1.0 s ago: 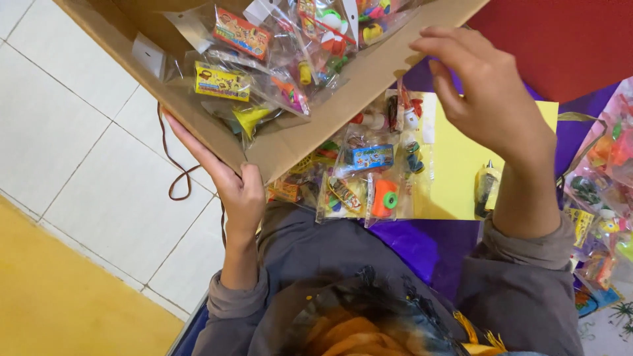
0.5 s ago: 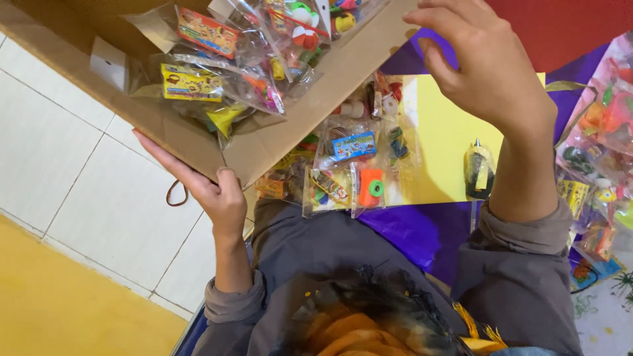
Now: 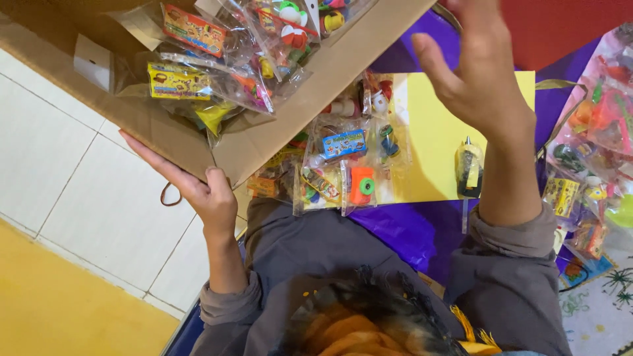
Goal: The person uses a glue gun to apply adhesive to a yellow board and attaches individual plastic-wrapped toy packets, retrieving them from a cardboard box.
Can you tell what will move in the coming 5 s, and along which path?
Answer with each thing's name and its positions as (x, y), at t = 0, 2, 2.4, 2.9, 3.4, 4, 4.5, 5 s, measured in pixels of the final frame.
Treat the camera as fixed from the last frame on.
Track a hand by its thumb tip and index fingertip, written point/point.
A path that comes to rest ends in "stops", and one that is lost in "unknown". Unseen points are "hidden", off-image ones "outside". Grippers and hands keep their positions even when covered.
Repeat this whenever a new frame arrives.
brown cardboard box: (203, 59) (205, 89) (206, 81) (213, 79) (224, 77) stops
left hand: (209, 171)/(129, 139) (218, 176)/(138, 151) (218, 176)/(135, 151) (217, 176)/(134, 150) (217, 179)/(137, 151) stops
right hand: (420, 31)/outside (314, 59)/(285, 51) (296, 72)/(275, 35) (304, 90)/(291, 72) (263, 102)/(241, 89) (281, 34)/(243, 14) (291, 75)/(248, 30) (277, 35)/(268, 28)

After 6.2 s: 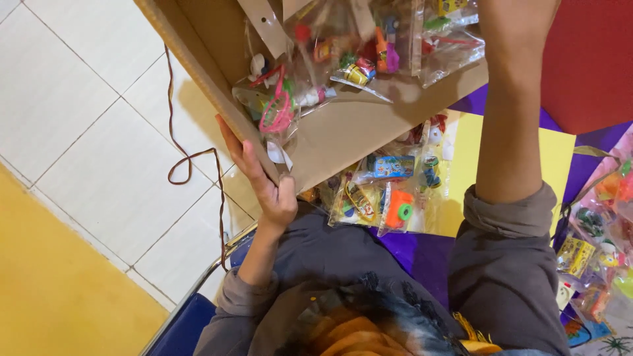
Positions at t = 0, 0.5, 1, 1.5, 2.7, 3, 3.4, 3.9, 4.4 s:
brown cardboard box: (316, 67) (316, 66) (311, 70) (308, 74) (292, 57) (291, 57) (294, 56) (257, 30) (274, 27)
packet with orange and purple toy: (386, 54) (386, 54) (386, 54) (386, 54) (386, 54) (386, 54) (318, 132) (383, 103) (387, 155)
left hand: (279, 166)/(242, 139) (278, 169)/(246, 141) (277, 170)/(245, 141) (278, 171)/(245, 143) (270, 156)/(219, 110) (269, 156)/(220, 111) (271, 155)/(209, 100) (236, 97)/(171, 33) (370, 136)/(365, 104)
right hand: (394, 27)/(390, 23) (367, 32)/(339, 21) (356, 83)/(356, 94) (361, 68)/(360, 51) (453, 23)/(450, 26) (357, 108)/(342, 89) (349, 147)/(334, 135) (449, 90)/(429, 91) (456, 135)/(441, 135)

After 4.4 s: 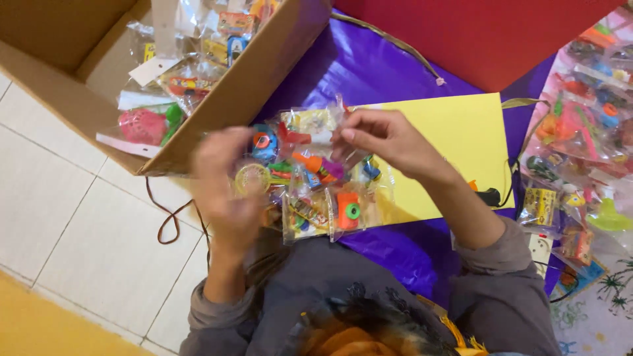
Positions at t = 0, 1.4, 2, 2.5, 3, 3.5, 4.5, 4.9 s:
black and yellow glue gun: (483, 195) (483, 195) (465, 164) (459, 110) (428, 118) (425, 114) stops
packet with orange and purple toy: (318, 163) (366, 161) (338, 160) (326, 169) stops
left hand: (245, 158)/(235, 131) (353, 129)/(360, 123) (313, 119)/(311, 112) (300, 131)/(299, 123) (299, 137)/(299, 129) (303, 136)/(304, 130) stops
right hand: (343, 132)/(334, 135) (486, 197)/(479, 173) (457, 179)/(459, 158) (446, 137)/(436, 138) (434, 139)/(431, 126) (430, 137)/(425, 123) stops

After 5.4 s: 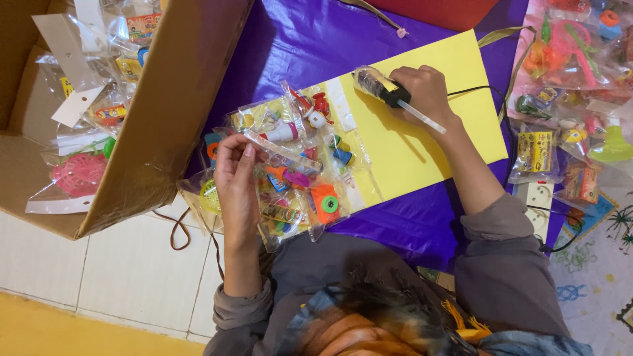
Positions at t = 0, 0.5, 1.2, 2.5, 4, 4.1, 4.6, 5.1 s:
black and yellow glue gun: (381, 87) (381, 88) (382, 88) (385, 91) (405, 88) (401, 88) (391, 87) (390, 89)
packet with orange and purple toy: (288, 176) (288, 178) (286, 177) (288, 179) (341, 119) stops
left hand: (250, 148)/(248, 141) (248, 149)/(247, 141) (247, 149)/(247, 139) (247, 151)/(247, 141) (338, 80)/(346, 78) (338, 81)/(346, 78) (342, 88)/(343, 84) (329, 96)/(338, 93)
right hand: (395, 99)/(395, 92) (395, 99)/(394, 92) (397, 102)/(392, 90) (400, 106)/(398, 95) (370, 109)/(377, 109) (370, 110)/(377, 111) (373, 109)/(377, 108) (377, 109)/(380, 110)

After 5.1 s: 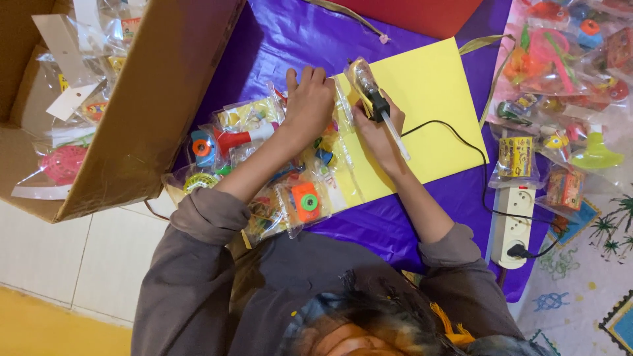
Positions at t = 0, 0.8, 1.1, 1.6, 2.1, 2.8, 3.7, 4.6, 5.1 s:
black and yellow glue gun: (369, 90) (382, 87) (383, 88) (384, 87) (394, 87) (389, 87) (378, 90) (371, 103) (380, 87)
left hand: (315, 97)/(323, 94) (328, 95)/(331, 90) (329, 95)/(329, 93) (321, 95)/(328, 102) (315, 91)/(327, 90) (327, 93)/(328, 91) (324, 99)/(330, 92) (339, 138)/(332, 96) (342, 142)/(335, 93)
right hand: (357, 109)/(359, 109) (363, 105)/(364, 103) (364, 103)/(364, 104) (366, 102)/(364, 105) (374, 104)/(371, 104) (371, 105)/(367, 105) (361, 104)/(356, 107) (358, 120)/(352, 122) (359, 104)/(354, 105)

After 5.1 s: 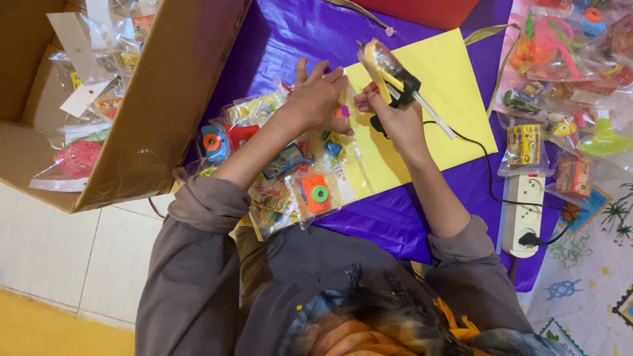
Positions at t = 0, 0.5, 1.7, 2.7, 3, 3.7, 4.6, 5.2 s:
black and yellow glue gun: (390, 74) (424, 87) (376, 88) (378, 89) (378, 90) (380, 92) (416, 97) (426, 87)
packet with orange and purple toy: (339, 111) (330, 95) (329, 89) (329, 89) (329, 90) (330, 90) (343, 98) (342, 111)
left hand: (351, 133)/(343, 85) (349, 71)/(328, 91) (341, 57)/(327, 70) (342, 55)/(329, 69) (342, 55)/(329, 69) (342, 56)/(329, 70) (349, 91)/(341, 87) (347, 117)/(342, 80)
right hand: (369, 92)/(364, 93) (409, 102)/(400, 103) (386, 96)/(394, 97) (388, 97)/(397, 100) (389, 98)/(400, 102) (391, 99)/(402, 104) (412, 118)/(412, 126) (419, 108)/(415, 116)

